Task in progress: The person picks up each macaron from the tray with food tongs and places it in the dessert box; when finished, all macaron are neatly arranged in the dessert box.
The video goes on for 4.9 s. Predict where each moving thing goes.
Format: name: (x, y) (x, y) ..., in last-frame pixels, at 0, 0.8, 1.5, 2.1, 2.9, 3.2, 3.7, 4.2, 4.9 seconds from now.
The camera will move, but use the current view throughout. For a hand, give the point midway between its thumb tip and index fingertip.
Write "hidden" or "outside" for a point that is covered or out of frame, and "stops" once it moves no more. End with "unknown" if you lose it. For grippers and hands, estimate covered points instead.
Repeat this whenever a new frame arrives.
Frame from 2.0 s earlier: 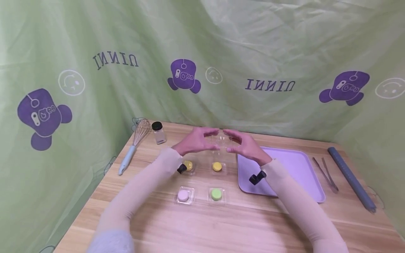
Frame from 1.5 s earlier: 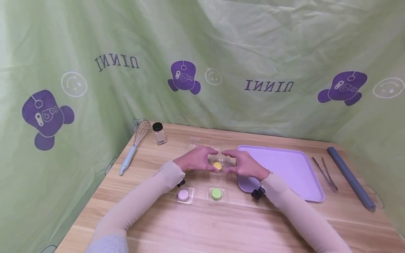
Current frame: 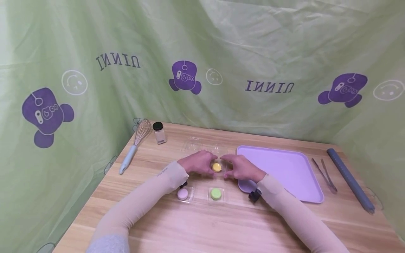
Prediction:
clear plastic dome lid: (194, 145) (194, 145) (194, 145) (194, 145) (193, 145) (193, 145) (195, 140) (202, 131) (203, 133)
left hand: (217, 168) (216, 167) (206, 149) (189, 132) (189, 144) (190, 146) (191, 139) (198, 128) (203, 130)
right hand: (222, 168) (222, 169) (227, 158) (210, 129) (197, 145) (197, 147) (198, 140) (205, 131) (212, 130)

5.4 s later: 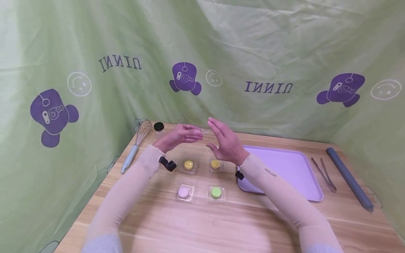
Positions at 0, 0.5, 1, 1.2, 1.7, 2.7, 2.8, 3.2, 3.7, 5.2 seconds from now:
clear plastic dome lid: (200, 132) (200, 148) (192, 181) (187, 188) (186, 190) stops
left hand: (200, 132) (198, 149) (190, 181) (186, 188) (184, 190) (181, 193) (181, 193) (181, 193) (179, 159) (213, 147)
right hand: (208, 133) (205, 148) (194, 181) (190, 189) (188, 191) (186, 194) (186, 194) (186, 194) (203, 161) (220, 146)

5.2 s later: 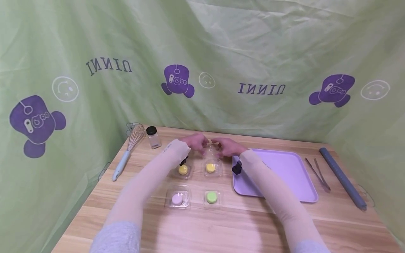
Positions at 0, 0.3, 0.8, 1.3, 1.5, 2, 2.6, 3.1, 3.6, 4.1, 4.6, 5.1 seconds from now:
clear plastic dome lid: (212, 150) (212, 149) (215, 133) (215, 135) (213, 138) (211, 139) (206, 132) (209, 142) (217, 160) (214, 186) (213, 194) (211, 195)
left hand: (207, 149) (208, 147) (205, 131) (210, 134) (212, 138) (211, 138) (204, 130) (208, 142) (216, 162) (214, 186) (212, 198) (211, 200)
right hand: (214, 149) (214, 148) (219, 131) (221, 132) (220, 136) (218, 138) (220, 130) (223, 139) (221, 162) (218, 187) (216, 195) (215, 198)

